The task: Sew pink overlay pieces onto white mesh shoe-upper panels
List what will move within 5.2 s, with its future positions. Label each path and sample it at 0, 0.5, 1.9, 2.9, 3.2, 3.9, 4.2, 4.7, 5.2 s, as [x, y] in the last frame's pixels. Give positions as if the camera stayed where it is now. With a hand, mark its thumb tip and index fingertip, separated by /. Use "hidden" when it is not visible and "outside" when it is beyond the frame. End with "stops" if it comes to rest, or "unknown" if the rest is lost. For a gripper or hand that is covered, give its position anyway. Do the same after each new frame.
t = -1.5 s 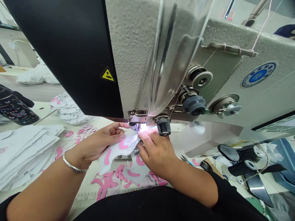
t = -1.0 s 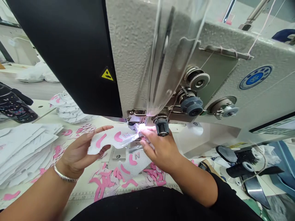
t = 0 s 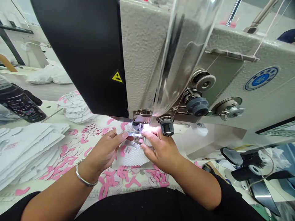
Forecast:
white mesh shoe-upper panel with pink overlays: [133, 150] [132, 150] [130, 155] [140, 153] [140, 153] [138, 154] [137, 157] stops
curved pink overlay piece: hidden hidden hidden hidden [164, 144] [162, 137] [146, 142] [141, 136] [139, 137]
left hand: [128, 132]/[131, 134] [129, 130]/[131, 134] [134, 141]/[131, 144] [138, 141]/[138, 141] [137, 141]/[138, 141] [136, 139]/[137, 137] [139, 139]/[137, 139] [140, 144]/[138, 144] [139, 141]/[138, 143]
right hand: [143, 145]/[142, 135] [144, 145]/[143, 135] [150, 141]/[148, 137] [162, 148]/[165, 147] [165, 145]/[164, 145] [164, 136]/[162, 137] [148, 140]/[147, 142] [144, 133]/[149, 141] [144, 133]/[148, 140]

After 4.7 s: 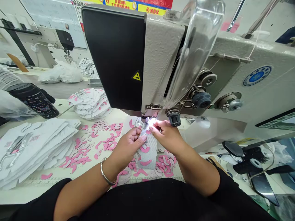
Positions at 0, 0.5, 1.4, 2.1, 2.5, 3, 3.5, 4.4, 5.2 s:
white mesh shoe-upper panel with pink overlays: [147, 150] [145, 150] [136, 139] [142, 136] [143, 135] [144, 135] [147, 133] [149, 128] [150, 128]
left hand: [148, 136]/[145, 136] [147, 133]/[145, 136] [149, 129]/[148, 125] [149, 129]/[148, 126] [149, 129]/[148, 128] [148, 129]/[147, 128] [143, 128]/[141, 122] [147, 135]/[151, 131] [145, 134]/[150, 130]
right hand: [151, 127]/[155, 134] [151, 127]/[155, 133] [156, 136]/[151, 130] [155, 135]/[151, 130] [155, 134]/[150, 128] [154, 134]/[150, 129] [155, 134]/[150, 129] [158, 133]/[153, 130] [157, 135]/[153, 131]

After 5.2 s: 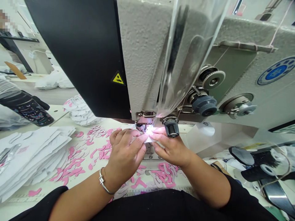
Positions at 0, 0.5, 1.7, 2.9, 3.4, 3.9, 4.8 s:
white mesh shoe-upper panel with pink overlays: [147, 136] [147, 137] [147, 137] [161, 129] [145, 122] [134, 117] [134, 118]
left hand: [142, 142]/[147, 138] [140, 142]/[145, 136] [139, 140]/[143, 136] [143, 145]/[142, 131] stops
right hand: [154, 143]/[150, 138] [152, 146]/[147, 138] [151, 147]/[146, 137] [161, 124]/[157, 125] unknown

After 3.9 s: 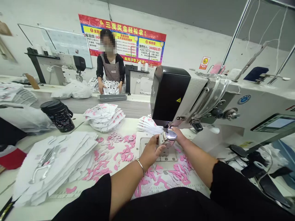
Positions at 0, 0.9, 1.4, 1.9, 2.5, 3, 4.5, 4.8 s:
white mesh shoe-upper panel with silver trim: [51, 157] hidden hidden outside [151, 171] [165, 164] [177, 145] [175, 144]
right hand: [167, 129]/[167, 128] [205, 183]/[202, 178] [204, 181]/[202, 177] [203, 178]/[200, 177] outside/[166, 195] [194, 162]/[188, 161] [197, 147]/[189, 143] [193, 142]/[186, 139]

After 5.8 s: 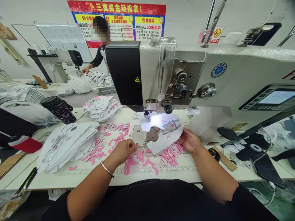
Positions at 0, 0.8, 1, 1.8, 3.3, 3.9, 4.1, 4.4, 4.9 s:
white mesh shoe-upper panel with silver trim: [165, 130] [159, 126] [154, 126] [155, 124] stops
curved pink overlay piece: [137, 145] [147, 123] [147, 123] [149, 125] [148, 126] [148, 126] [148, 126] [151, 123] [151, 123]
left hand: [138, 147]/[134, 150] [148, 120]/[145, 121] [148, 122]/[145, 123] [148, 123]/[144, 125] [148, 123]/[145, 126] [149, 123]/[145, 122] [151, 121]/[145, 121] [152, 120]/[148, 119] [151, 121]/[149, 119]
right hand: [183, 127]/[179, 131] [156, 129]/[152, 123] [154, 128]/[151, 124] [155, 130]/[149, 128] [155, 132]/[149, 130] [155, 131]/[150, 130] [155, 131]/[150, 129] [156, 128]/[151, 126] [156, 129]/[151, 127]

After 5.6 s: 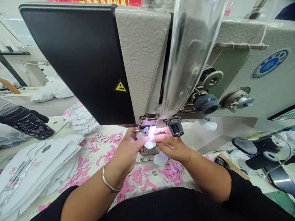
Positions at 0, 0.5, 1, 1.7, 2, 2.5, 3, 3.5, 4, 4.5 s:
white mesh shoe-upper panel with silver trim: [154, 140] [155, 139] [155, 139] [160, 139] [160, 137] [158, 139] [156, 141] [151, 150] [168, 140] [166, 138]
left hand: [149, 135]/[144, 132] [149, 136]/[145, 133] [148, 136]/[143, 135] [146, 135]/[140, 136] [145, 134]/[139, 136] [144, 136]/[142, 139] [141, 134]/[139, 135] [144, 151]/[141, 156] [149, 140]/[144, 139] [146, 161]/[145, 162]
right hand: [156, 142]/[151, 141] [155, 143]/[149, 139] [155, 142]/[149, 137] [155, 145]/[149, 136] [154, 146]/[149, 137] [156, 144]/[150, 139] [157, 142]/[152, 140] [159, 142]/[153, 139] [173, 176]/[165, 177] [165, 162]/[161, 163]

